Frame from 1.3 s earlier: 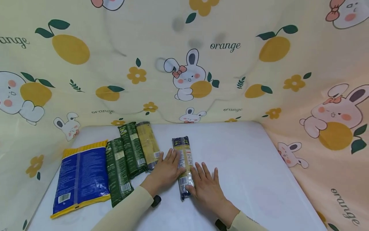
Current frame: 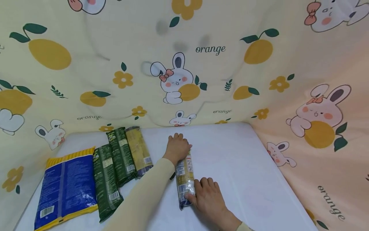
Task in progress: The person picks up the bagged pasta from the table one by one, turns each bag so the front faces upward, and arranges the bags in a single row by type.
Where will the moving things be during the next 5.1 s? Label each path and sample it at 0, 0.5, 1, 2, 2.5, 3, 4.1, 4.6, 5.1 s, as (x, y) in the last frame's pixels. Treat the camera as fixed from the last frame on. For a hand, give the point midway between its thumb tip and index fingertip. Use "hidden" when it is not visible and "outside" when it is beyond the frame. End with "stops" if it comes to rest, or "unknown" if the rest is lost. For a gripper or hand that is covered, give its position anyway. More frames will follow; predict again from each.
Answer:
clear spaghetti bag with dark ends and gold label: (185, 175) (185, 175) (182, 164) (185, 157) (182, 157) (182, 162) (183, 168) (181, 168) (180, 166)
left hand: (191, 145) (190, 142) (187, 129) (183, 122) (178, 124) (174, 126) (181, 144) (184, 159) (175, 158)
right hand: (195, 190) (195, 191) (195, 188) (197, 185) (196, 186) (197, 190) (200, 190) (186, 177) (183, 174)

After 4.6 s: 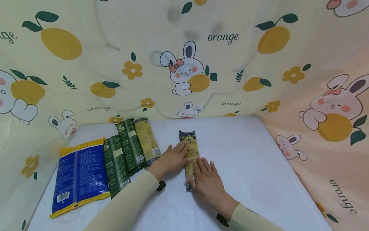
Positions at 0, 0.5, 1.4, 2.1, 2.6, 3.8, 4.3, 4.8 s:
clear spaghetti bag with dark ends and gold label: (191, 160) (191, 158) (230, 144) (246, 143) (246, 143) (249, 148) stops
La Sicilia spaghetti bag with navy label: (148, 141) (148, 141) (148, 141) (148, 141) (148, 143) (170, 163) stops
left hand: (193, 152) (183, 151) unknown
right hand: (195, 169) (191, 166) (234, 152) (252, 151) (253, 151) (251, 152) (220, 162) (192, 185)

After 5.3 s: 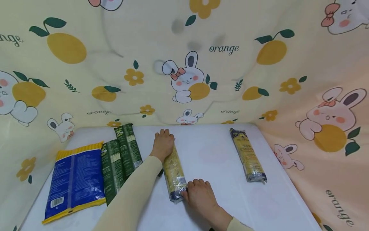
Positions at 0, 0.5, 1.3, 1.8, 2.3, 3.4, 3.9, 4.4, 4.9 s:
La Sicilia spaghetti bag with navy label: (174, 169) (173, 168) (186, 147) (188, 152) (182, 155) (176, 162) (176, 164) (178, 167) (180, 172)
left hand: (176, 139) (174, 135) (180, 116) (188, 124) (178, 124) (166, 128) (166, 130) (168, 132) (172, 142)
right hand: (190, 192) (189, 193) (200, 179) (196, 186) (201, 184) (193, 188) (193, 190) (194, 190) (196, 192)

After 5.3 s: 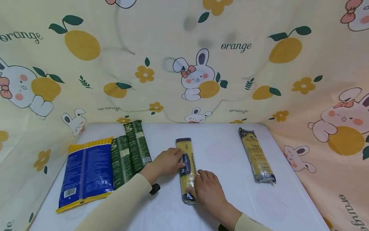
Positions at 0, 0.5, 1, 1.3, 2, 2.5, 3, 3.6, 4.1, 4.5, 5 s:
La Sicilia spaghetti bag with navy label: (187, 170) (190, 167) (208, 156) (228, 155) (235, 154) (238, 157) stops
green Olivoila spaghetti bag: (138, 146) (138, 146) (138, 146) (138, 146) (142, 147) (173, 163) (186, 172) (186, 173) (184, 177) stops
left hand: (187, 158) (192, 161) (148, 143) (138, 145) (146, 144) (178, 160) (188, 169) (189, 157) (185, 159) (186, 145) (186, 141)
right hand: (196, 184) (190, 176) (210, 166) (231, 164) (239, 163) (239, 162) (232, 164) (197, 187) (198, 196) (200, 201) (199, 200)

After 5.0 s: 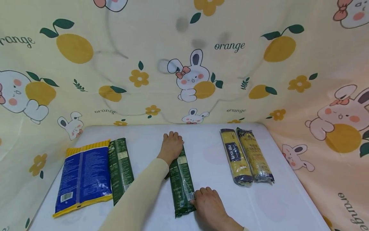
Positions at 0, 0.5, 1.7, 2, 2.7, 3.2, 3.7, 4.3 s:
green Olivoila spaghetti bag: (181, 179) (182, 176) (192, 155) (192, 157) (187, 160) (183, 165) (188, 165) (189, 171)
left hand: (184, 142) (184, 134) (188, 120) (188, 123) (181, 123) (171, 126) (176, 129) (188, 158)
right hand: (197, 202) (198, 204) (200, 190) (197, 192) (198, 185) (199, 185) (202, 186) (194, 182)

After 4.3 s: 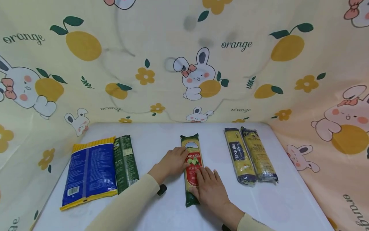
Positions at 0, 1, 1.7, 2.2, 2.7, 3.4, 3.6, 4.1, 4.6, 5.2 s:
green Olivoila spaghetti bag: (193, 169) (199, 161) (217, 157) (217, 156) stops
green Olivoila spaghetti bag: (126, 166) (126, 166) (126, 166) (129, 167) (131, 166) (180, 170) (186, 175) (186, 176) (188, 177) (190, 176)
left hand: (192, 157) (167, 154) (126, 159) (128, 158) (132, 156) (185, 159) (191, 163) (189, 163) (187, 151) (191, 141)
right hand: (198, 180) (200, 167) (218, 162) (220, 163) (220, 163) (220, 164) (220, 163) (218, 174) (205, 202) (201, 202)

